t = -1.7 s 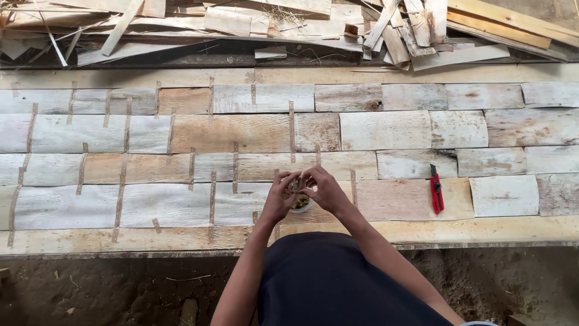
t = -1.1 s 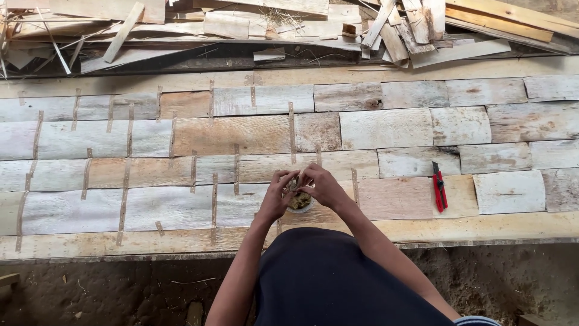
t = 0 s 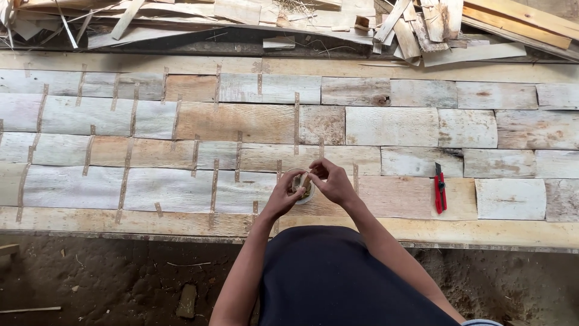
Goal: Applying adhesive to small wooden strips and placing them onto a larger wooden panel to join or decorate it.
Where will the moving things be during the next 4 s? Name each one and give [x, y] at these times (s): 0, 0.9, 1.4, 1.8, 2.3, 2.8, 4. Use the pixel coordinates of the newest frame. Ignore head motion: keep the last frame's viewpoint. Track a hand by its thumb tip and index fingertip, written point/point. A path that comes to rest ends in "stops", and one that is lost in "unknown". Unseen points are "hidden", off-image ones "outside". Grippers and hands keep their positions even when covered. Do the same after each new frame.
strip of perforated brown paper tape: [308, 176] [311, 172] [308, 174] [313, 167] [313, 169] [314, 171] [324, 176]
left hand: [306, 189]/[306, 171] [305, 186]/[306, 177] [306, 189]/[301, 177] [299, 186]/[303, 178] [299, 184]/[305, 179] stops
right hand: [309, 176]/[310, 169] [305, 176]/[308, 164] [300, 183]/[302, 180] [307, 170]/[308, 170] [300, 181]/[301, 176] [300, 184]/[298, 178] [300, 185]/[298, 181]

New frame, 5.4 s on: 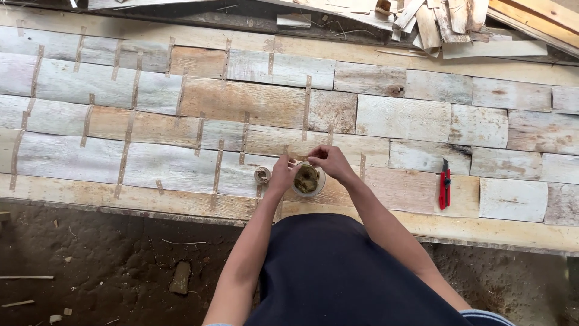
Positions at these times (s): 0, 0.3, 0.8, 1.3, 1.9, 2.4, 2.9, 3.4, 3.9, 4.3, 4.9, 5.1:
strip of perforated brown paper tape: [301, 158] [300, 157] [302, 171] [301, 173] [299, 172] [298, 171] [306, 176] [314, 179] [331, 175] [335, 170] [336, 165] [337, 164]
left hand: [300, 165]/[294, 160] [296, 171]/[294, 168] [291, 179]/[295, 174] [308, 198]/[310, 174] [311, 201]/[311, 173] [310, 198]/[310, 169] [307, 196]/[308, 168] [305, 196]/[307, 169] [310, 198]/[308, 168] [329, 169]/[333, 160] [333, 167]/[337, 164] [333, 170]/[337, 165]
right hand: [309, 159]/[309, 154] [307, 155]/[306, 152] [313, 177]/[312, 176] [316, 177]/[311, 177] [314, 178]/[310, 181] [314, 177]/[312, 182] [318, 180]/[315, 183] [323, 182]/[322, 184] [338, 177]/[338, 179] [346, 170]/[346, 171] stops

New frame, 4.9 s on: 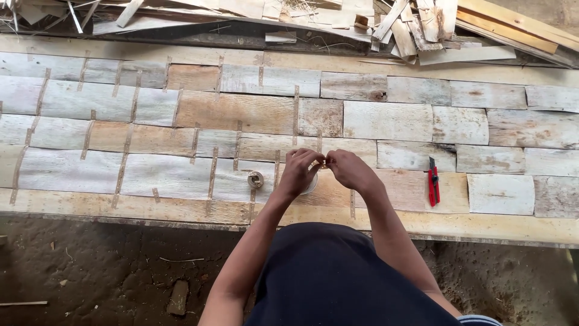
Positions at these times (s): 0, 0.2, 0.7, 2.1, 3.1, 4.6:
strip of perforated brown paper tape: [323, 163] [324, 163] [322, 155] [325, 151] [326, 111] [323, 81]
left hand: [321, 165]/[324, 162] [322, 169]/[325, 163] [317, 158]/[313, 148] [321, 164]/[321, 148] [323, 134]/[316, 125] [322, 102]/[320, 99]
right hand: [329, 167]/[329, 167] [330, 165]/[330, 166] [329, 154]/[330, 150] [332, 144]/[332, 140] [330, 91]/[330, 89] [323, 67]/[324, 66]

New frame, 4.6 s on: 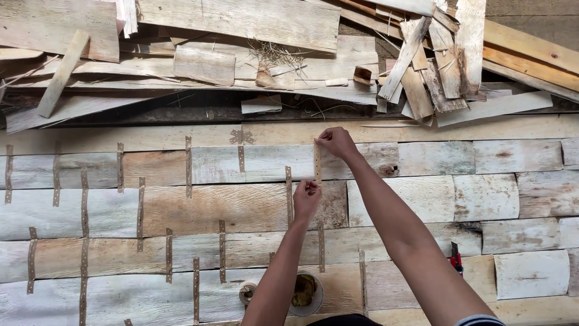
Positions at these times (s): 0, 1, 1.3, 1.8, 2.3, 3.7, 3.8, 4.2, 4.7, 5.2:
strip of perforated brown paper tape: [318, 162] [318, 163] [317, 162] [319, 162] [321, 163] [323, 179] [321, 179] [320, 169] [319, 161] [341, 151]
left hand: [320, 190]/[316, 186] [320, 189]/[316, 187] [320, 189]/[317, 186] [317, 188]/[315, 184] [314, 189]/[314, 185] [321, 163]/[315, 160] [320, 162]/[314, 159] [316, 149]/[313, 140] [317, 142]/[318, 130] [332, 134]/[331, 120]
right hand: [317, 143]/[317, 140] [317, 144]/[323, 136] [322, 145]/[325, 145] [321, 186]/[321, 185] [321, 187]/[321, 187] [323, 200]/[325, 198] [322, 202]/[324, 199] [325, 195]/[323, 195] [322, 183]/[321, 185] [345, 173]/[349, 173]

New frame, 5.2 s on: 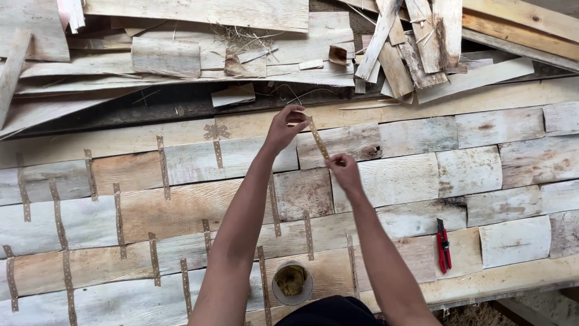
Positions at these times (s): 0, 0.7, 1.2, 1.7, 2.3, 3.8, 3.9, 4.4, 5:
strip of perforated brown paper tape: [318, 140] [348, 137] [343, 138] [313, 148] [341, 150] [342, 151] [342, 151] [337, 148] [296, 152]
left hand: [308, 123]/[305, 109] [328, 125]/[329, 115] [323, 125]/[322, 113] [308, 127]/[304, 116] [319, 168]/[326, 136] [311, 170]/[327, 141] [311, 169]/[327, 141] [319, 153]/[318, 126] [293, 134]/[291, 115]
right hand: [325, 162]/[329, 162] [356, 154]/[364, 151] [351, 156]/[360, 156] [319, 172]/[322, 173] [354, 164]/[359, 158] [357, 163]/[362, 156] [356, 164]/[362, 157] [355, 165]/[360, 163] [301, 174]/[300, 176]

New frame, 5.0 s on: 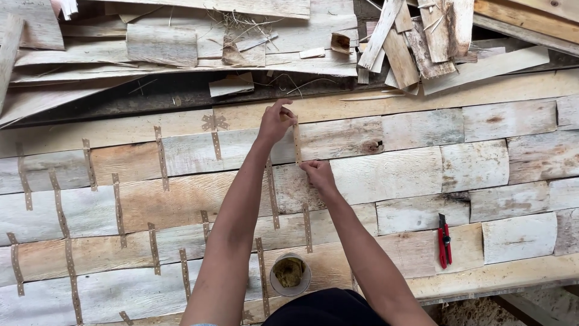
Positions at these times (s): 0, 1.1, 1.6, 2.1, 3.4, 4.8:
left hand: [294, 123]/[292, 104] [294, 126]/[290, 107] [294, 126]/[291, 107] [295, 125]/[295, 110] [287, 152]/[297, 135] [294, 177]/[298, 160]

